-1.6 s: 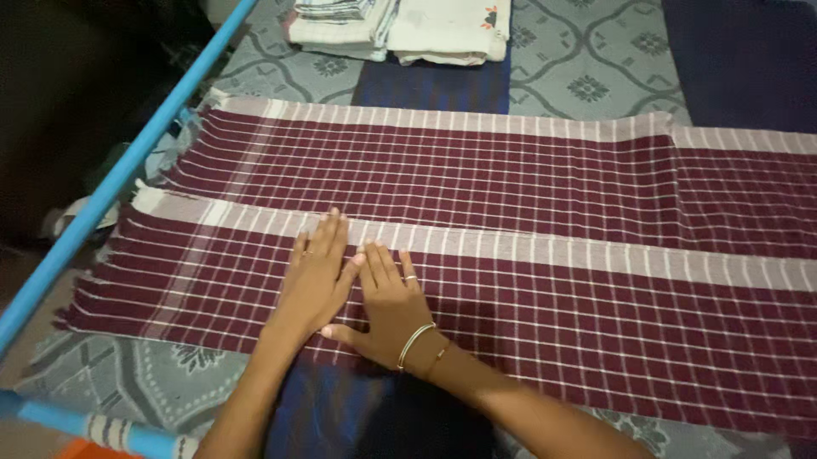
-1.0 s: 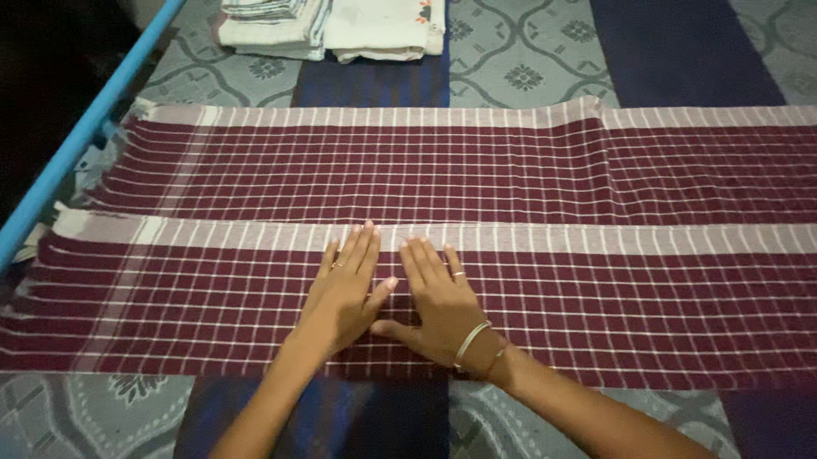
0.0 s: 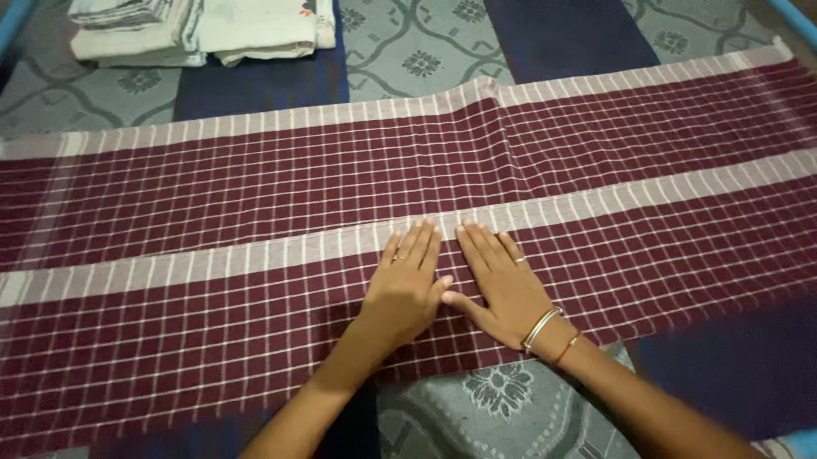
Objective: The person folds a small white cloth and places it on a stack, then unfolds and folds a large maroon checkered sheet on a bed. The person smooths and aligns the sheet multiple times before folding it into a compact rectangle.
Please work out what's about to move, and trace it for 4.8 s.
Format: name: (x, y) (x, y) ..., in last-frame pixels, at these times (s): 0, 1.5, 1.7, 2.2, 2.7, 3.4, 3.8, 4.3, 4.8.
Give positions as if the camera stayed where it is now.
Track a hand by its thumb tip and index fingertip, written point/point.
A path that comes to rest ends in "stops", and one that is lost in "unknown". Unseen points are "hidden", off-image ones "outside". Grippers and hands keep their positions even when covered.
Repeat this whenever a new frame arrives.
maroon checkered sheet: (428, 229) (452, 216) (445, 212) (444, 212) (434, 216) (431, 221) (441, 224) (440, 220) (453, 212)
left hand: (450, 277)/(436, 232) (632, 247)/(622, 196) (641, 248)/(625, 193) (641, 254)/(625, 196) (662, 263)/(644, 194) (726, 273)/(702, 204) (731, 275)/(709, 207) (744, 307)/(787, 271) (717, 338)/(759, 297)
right hand: (445, 297)/(462, 229) (639, 250)/(658, 195) (674, 239)/(690, 192) (758, 211)/(778, 174) (805, 199)/outside outside outside (797, 234)/outside (744, 252)/(753, 208)

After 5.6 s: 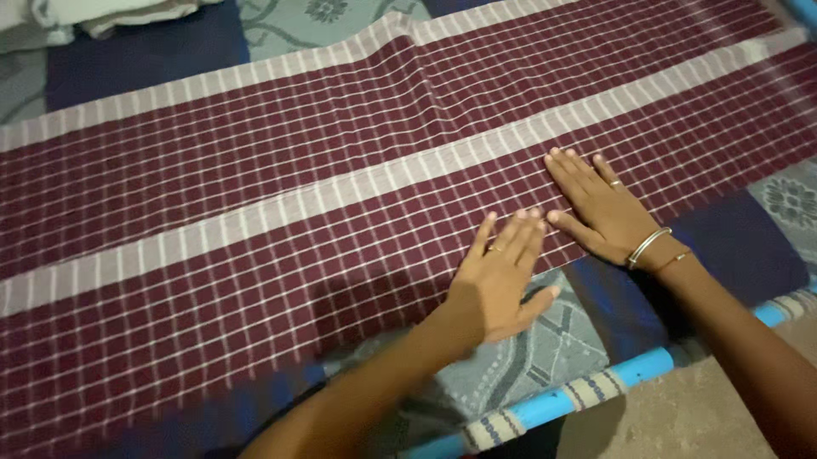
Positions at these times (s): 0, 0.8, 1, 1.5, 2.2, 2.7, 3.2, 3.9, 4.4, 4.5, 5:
maroon checkered sheet: (396, 179) (376, 189) (367, 197) (340, 213) (316, 232) (311, 239) (318, 239) (303, 246) (311, 239) (310, 236) (330, 233)
left hand: (552, 290)/(539, 225) (422, 338)/(337, 261) (378, 336)/(284, 278) (247, 343)/(137, 327) (84, 388)/outside outside outside outside outside (34, 401)/outside (199, 327)/(141, 280)
right hand: (552, 216)/(549, 159) (393, 310)/(369, 233) (339, 340)/(311, 258) (248, 372)/(192, 305) outside/(80, 371) outside/(16, 410) outside outside outside/(9, 362) outside/(43, 347) (187, 375)/(193, 277)

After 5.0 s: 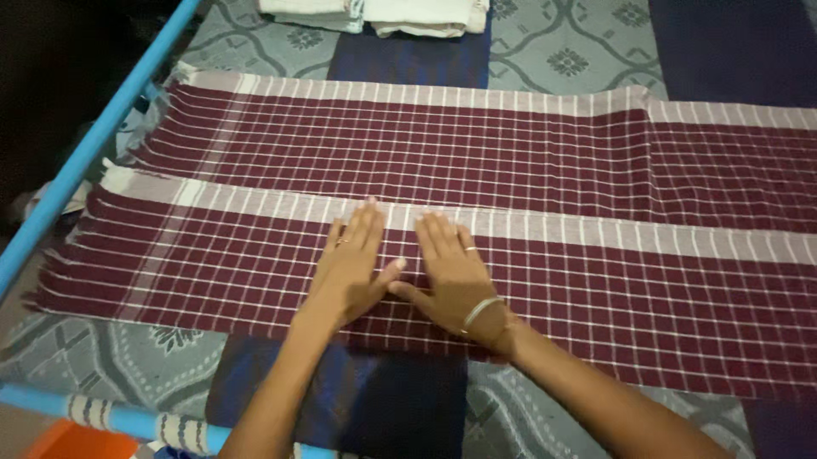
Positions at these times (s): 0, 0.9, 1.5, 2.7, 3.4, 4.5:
maroon checkered sheet: (543, 229) (549, 222) (570, 209) (570, 204) (558, 212) (534, 214)
left hand: (403, 258)/(379, 205) (346, 221)/(302, 174) (648, 320)/(635, 245) (726, 366)/(688, 257) outside outside
right hand: (390, 289)/(419, 218) (631, 261)/(681, 207) (652, 280)/(685, 231) outside outside outside

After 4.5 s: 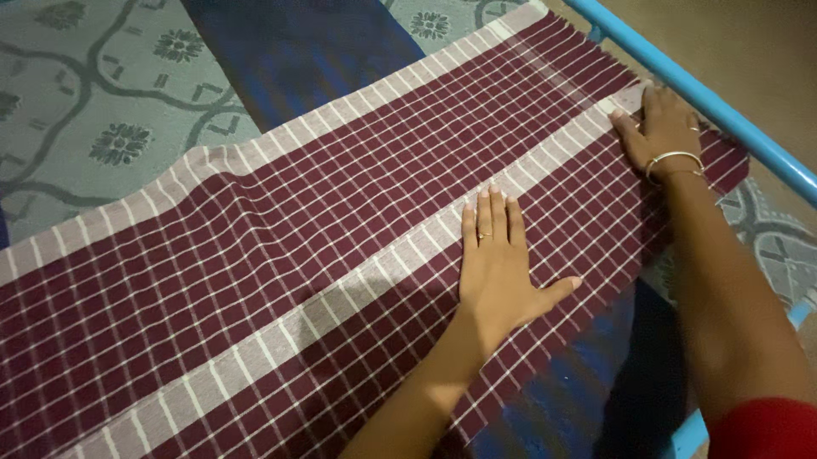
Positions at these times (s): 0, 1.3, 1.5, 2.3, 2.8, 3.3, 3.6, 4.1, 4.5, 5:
maroon checkered sheet: (249, 331) (269, 343) (263, 349) (238, 371) (215, 383) (169, 418) (139, 453) outside outside outside
left hand: (579, 282)/(508, 199) (572, 363)/(515, 262) (558, 377)/(499, 275) (470, 451)/(403, 324) outside/(331, 388) outside/(213, 448) outside outside outside outside
right hand: (616, 119)/(650, 89) (569, 240)/(589, 178) (533, 281)/(545, 209) (448, 427)/(416, 311) outside/(342, 364) outside/(221, 436) outside outside outside outside

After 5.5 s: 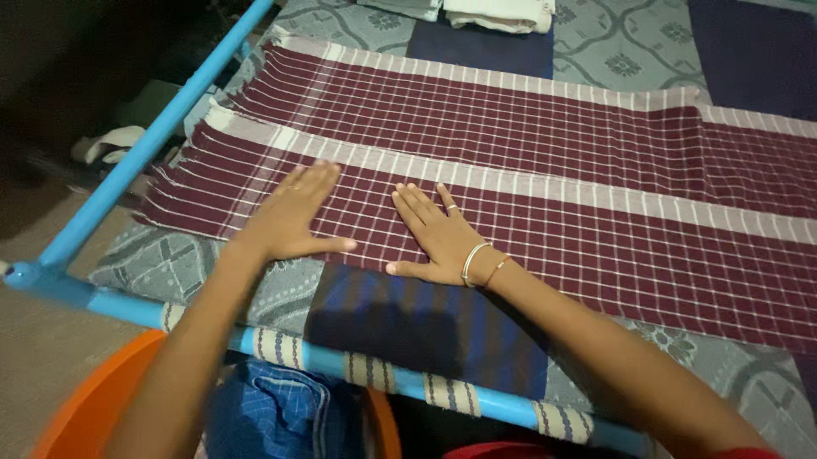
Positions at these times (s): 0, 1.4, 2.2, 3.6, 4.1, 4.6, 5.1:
maroon checkered sheet: (587, 194) (578, 194) (609, 198) (639, 205) (634, 207) (635, 209) (624, 216)
left hand: (354, 251)/(333, 169) (411, 188)/(391, 149) (542, 217)/(533, 177) (735, 293)/(716, 224) (799, 322)/(774, 240) outside/(802, 243) outside
right hand: (388, 270)/(397, 194) (406, 228)/(419, 183) (542, 237)/(555, 185) (749, 273)/(778, 229) (813, 285)/outside outside outside

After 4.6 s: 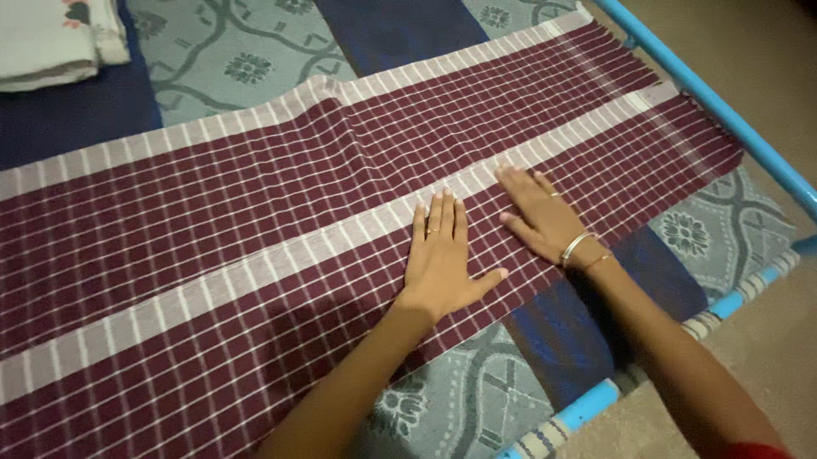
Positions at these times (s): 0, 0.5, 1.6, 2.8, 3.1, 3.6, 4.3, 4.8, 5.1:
maroon checkered sheet: (325, 240) (324, 249) (328, 248) (310, 256) (307, 257) (307, 250) (312, 235) (293, 249) (309, 253)
left hand: (506, 272)/(456, 200) (549, 272)/(497, 192) (564, 267)/(511, 185) (564, 268)/(510, 182) (561, 268)/(508, 181) (593, 259)/(537, 175) (637, 243)/(583, 159) (601, 233)/(553, 162) (507, 244)/(467, 176)
right hand: (508, 212)/(506, 170) (537, 193)/(540, 154) (606, 173)/(610, 138) (639, 175)/(652, 137) (653, 165)/(671, 132) (637, 164)/(651, 129) (638, 138)/(648, 111) (651, 140)/(686, 114) (565, 168)/(590, 131)

